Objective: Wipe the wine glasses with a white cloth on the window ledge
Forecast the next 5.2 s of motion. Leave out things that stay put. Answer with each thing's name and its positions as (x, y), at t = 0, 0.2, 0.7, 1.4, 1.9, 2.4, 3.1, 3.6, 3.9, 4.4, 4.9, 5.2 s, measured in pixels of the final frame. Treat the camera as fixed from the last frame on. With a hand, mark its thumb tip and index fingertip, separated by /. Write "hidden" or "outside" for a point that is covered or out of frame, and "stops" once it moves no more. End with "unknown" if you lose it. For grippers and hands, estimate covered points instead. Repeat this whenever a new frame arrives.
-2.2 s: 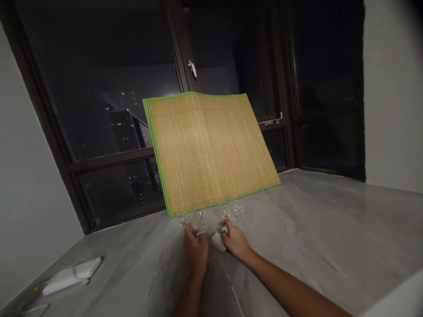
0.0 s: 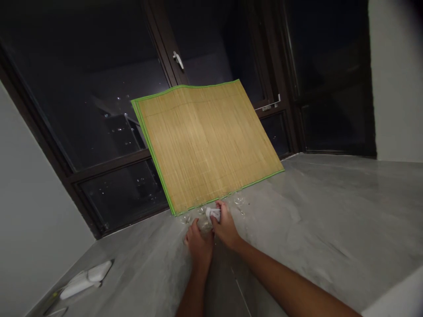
white cloth: (213, 214) (213, 212) (209, 216) (209, 217) (208, 221) (207, 225) (209, 223) (210, 214) (220, 208) (219, 209) (213, 234) (214, 236)
clear wine glass: (204, 225) (204, 224) (203, 224) (205, 225) (205, 225) (206, 227) (208, 225) (209, 221) (215, 221) (218, 225) (215, 225) (214, 225)
left hand: (209, 229)/(198, 219) (208, 227)/(197, 218) (206, 228)/(196, 219) (207, 227)/(198, 218) (208, 230)/(201, 219) (204, 232)/(202, 218) (207, 233)/(203, 220) (207, 231)/(212, 232) (216, 234)/(216, 231) (222, 239)/(223, 237) unknown
right hand: (214, 216)/(215, 203) (213, 215)/(218, 202) (211, 221)/(208, 210) (216, 221)/(210, 208) (210, 218)/(206, 209) (207, 233)/(203, 211) (212, 234)/(205, 212) (209, 218)/(209, 204) (219, 208)/(221, 198) (218, 208)/(221, 198) (207, 236)/(203, 222) (207, 253)/(198, 238)

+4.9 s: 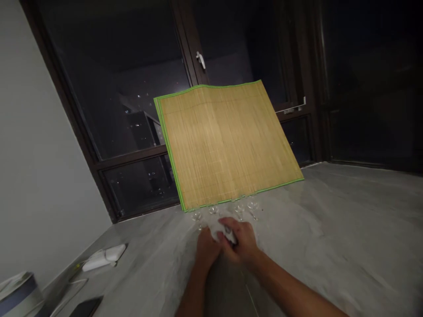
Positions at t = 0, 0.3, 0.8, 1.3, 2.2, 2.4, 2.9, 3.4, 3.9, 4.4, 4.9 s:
white cloth: (225, 233) (225, 236) (225, 241) (224, 233) (223, 218) (222, 221) (224, 223) (217, 228) (219, 225) stops
clear wine glass: (226, 225) (225, 225) (225, 225) (253, 213) stops
clear wine glass: (197, 215) (197, 215) (197, 215) (196, 217) (215, 227) (212, 226) (213, 228) (211, 227) (214, 226) stops
right hand: (219, 234)/(216, 221) (217, 252)/(208, 236) (228, 245)/(225, 231) (241, 233)/(238, 216) (228, 223)/(228, 203) (224, 226)/(225, 207) (225, 226)/(227, 206) (216, 233)/(217, 214) (225, 228)/(224, 208) (219, 228)/(220, 211) (225, 225)/(223, 209)

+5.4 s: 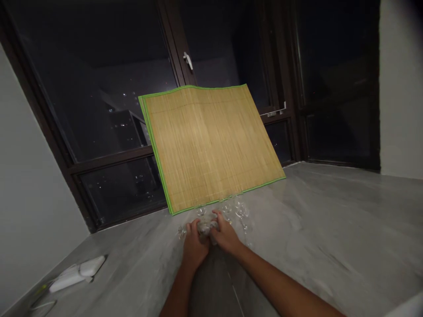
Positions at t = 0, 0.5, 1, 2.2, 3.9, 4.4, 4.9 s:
white cloth: (207, 225) (208, 226) (213, 215) (210, 222) (216, 229) (218, 229) (220, 229)
clear wine glass: (204, 227) (207, 226) (202, 222) hidden (232, 214) stops
left hand: (205, 236)/(201, 221) (208, 234)/(202, 218) (204, 229)/(194, 219) (209, 226)/(209, 223) (202, 241)/(207, 231) (209, 240)/(210, 230) (207, 238)/(209, 235)
right hand: (214, 230)/(211, 212) (215, 237)/(206, 214) (217, 216)/(218, 204) (208, 231)/(209, 211) (224, 236)/(220, 225) (226, 235)/(222, 226) (227, 234)/(225, 226)

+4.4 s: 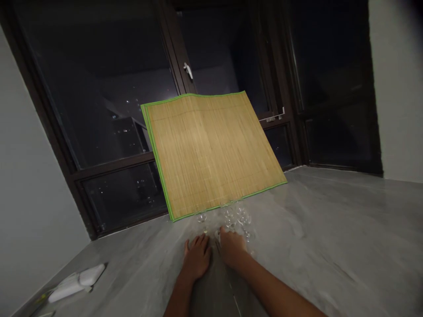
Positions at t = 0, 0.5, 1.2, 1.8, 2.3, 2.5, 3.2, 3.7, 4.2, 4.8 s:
white cloth: (219, 236) (220, 236) (217, 235) (211, 241) (207, 230) (209, 229) (205, 237) (205, 239) (207, 236) (200, 238)
clear wine glass: (202, 217) (202, 217) (196, 225) (195, 227) (202, 236) (202, 237) (200, 239) (200, 240) (200, 239) (196, 238)
left hand: (209, 247)/(210, 237) (208, 246)/(210, 242) (197, 236)/(190, 227) (199, 230)/(195, 227) (200, 248)/(205, 235) (195, 249)/(198, 235) (194, 249)/(195, 233) (195, 246)/(195, 233) (194, 249)/(198, 232) (195, 240)/(194, 230)
right hand: (227, 242)/(223, 232) (227, 241)/(225, 232) (224, 242)/(222, 232) (217, 242)/(212, 226) (217, 236)/(207, 218) (219, 234)/(209, 217) (213, 241)/(208, 218) (211, 244)/(207, 221) (215, 238)/(215, 215) (206, 248)/(202, 222)

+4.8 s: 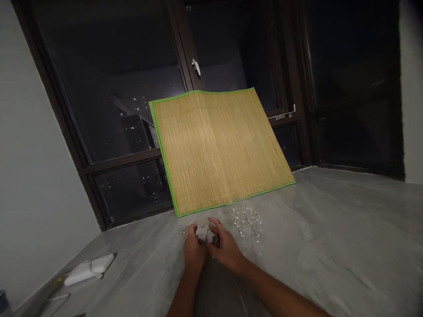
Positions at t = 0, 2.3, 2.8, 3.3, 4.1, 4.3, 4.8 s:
white cloth: (206, 234) (218, 223) (222, 211) (250, 191) (267, 201) stops
clear wine glass: (202, 234) (202, 227) hidden hidden (239, 231) stops
left hand: (200, 236)/(199, 226) (216, 237)/(213, 239) unknown
right hand: (211, 245)/(208, 218) (221, 227)/(220, 210) (227, 214)/(230, 202) (255, 194)/(263, 182) (273, 202)/(275, 196) stops

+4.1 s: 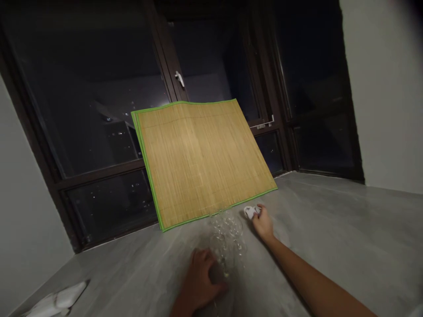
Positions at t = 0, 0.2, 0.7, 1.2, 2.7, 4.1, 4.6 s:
clear wine glass: (221, 232) (221, 232) (221, 232) (221, 232) (216, 231) (166, 253) (167, 251)
clear wine glass: (221, 247) (221, 247) (221, 247) (221, 247) (218, 241) (160, 265) (155, 270)
clear wine glass: (217, 223) (217, 223) (217, 223) (217, 223) (215, 220) (171, 237) (172, 237)
left hand: (227, 291)/(220, 259) (235, 296)/(226, 262) (229, 282)/(227, 262) (234, 277)/(232, 258) (232, 255)/(228, 236) (178, 275)/(179, 255) (164, 297)/(169, 272)

